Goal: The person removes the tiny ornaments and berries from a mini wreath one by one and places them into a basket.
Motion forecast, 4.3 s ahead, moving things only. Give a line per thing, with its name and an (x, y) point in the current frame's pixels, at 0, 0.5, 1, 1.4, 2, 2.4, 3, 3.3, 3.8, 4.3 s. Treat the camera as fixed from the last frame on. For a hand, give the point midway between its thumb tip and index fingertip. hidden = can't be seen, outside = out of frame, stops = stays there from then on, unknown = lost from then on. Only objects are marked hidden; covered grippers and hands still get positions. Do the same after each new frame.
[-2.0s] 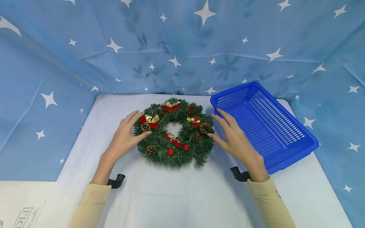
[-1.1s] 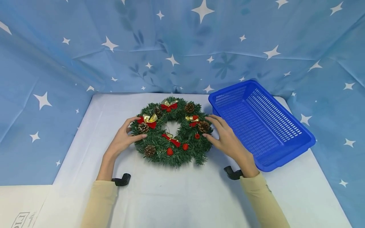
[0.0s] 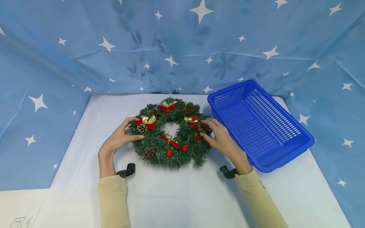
small brown pine cone: (204, 128) (203, 128) (204, 127) (204, 127) (211, 123) (217, 118) (223, 111) (225, 107) (230, 106) (229, 107)
right hand: (204, 128) (203, 128) (205, 128) (205, 128) (213, 124) (218, 119) (224, 112) (227, 108) (232, 107) (230, 108)

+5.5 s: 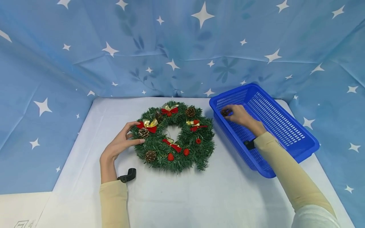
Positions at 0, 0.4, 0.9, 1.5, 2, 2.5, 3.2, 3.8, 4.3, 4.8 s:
right hand: (227, 115) (226, 115) (227, 114) (231, 112) (233, 109) (232, 108) (224, 106) (216, 110) (212, 117) (205, 121)

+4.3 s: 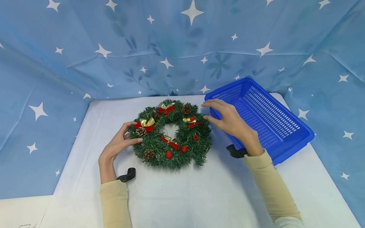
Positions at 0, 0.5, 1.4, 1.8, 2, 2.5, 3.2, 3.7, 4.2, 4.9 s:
right hand: (206, 112) (200, 117) (186, 127) (179, 132) (176, 134) (167, 141) (157, 149) (151, 156) (148, 158) (147, 159)

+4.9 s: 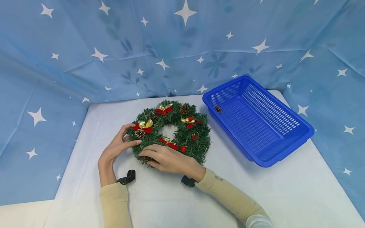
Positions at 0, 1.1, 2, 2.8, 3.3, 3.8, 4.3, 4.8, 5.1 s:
small brown pine cone: (147, 158) (152, 150) (168, 129) (185, 116) (192, 113) (202, 113) (209, 107) (210, 102) (212, 100)
right hand: (146, 161) (152, 153) (168, 132) (185, 116) (192, 113) (202, 112) (209, 106) (210, 101) (211, 100)

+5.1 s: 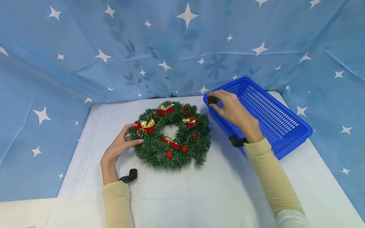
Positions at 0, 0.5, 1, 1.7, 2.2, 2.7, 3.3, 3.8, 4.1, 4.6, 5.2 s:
small brown pine cone: (213, 100) (216, 100) (220, 100) (226, 101) (226, 102) (225, 103) (224, 103) (224, 104) (223, 104) (220, 107) (220, 107)
right hand: (212, 100) (216, 100) (219, 100) (225, 101) (226, 103) (225, 104) (225, 104) (225, 104) (225, 104) (224, 103) (218, 98)

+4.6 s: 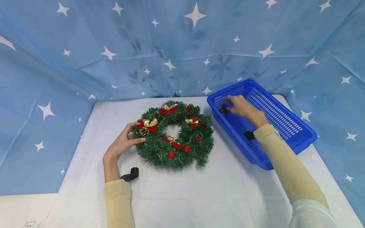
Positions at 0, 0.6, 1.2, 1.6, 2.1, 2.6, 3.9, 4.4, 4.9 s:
right hand: (228, 104) (223, 99) (212, 98) (203, 100) (196, 104) (191, 108) (189, 112) (189, 110) (193, 108)

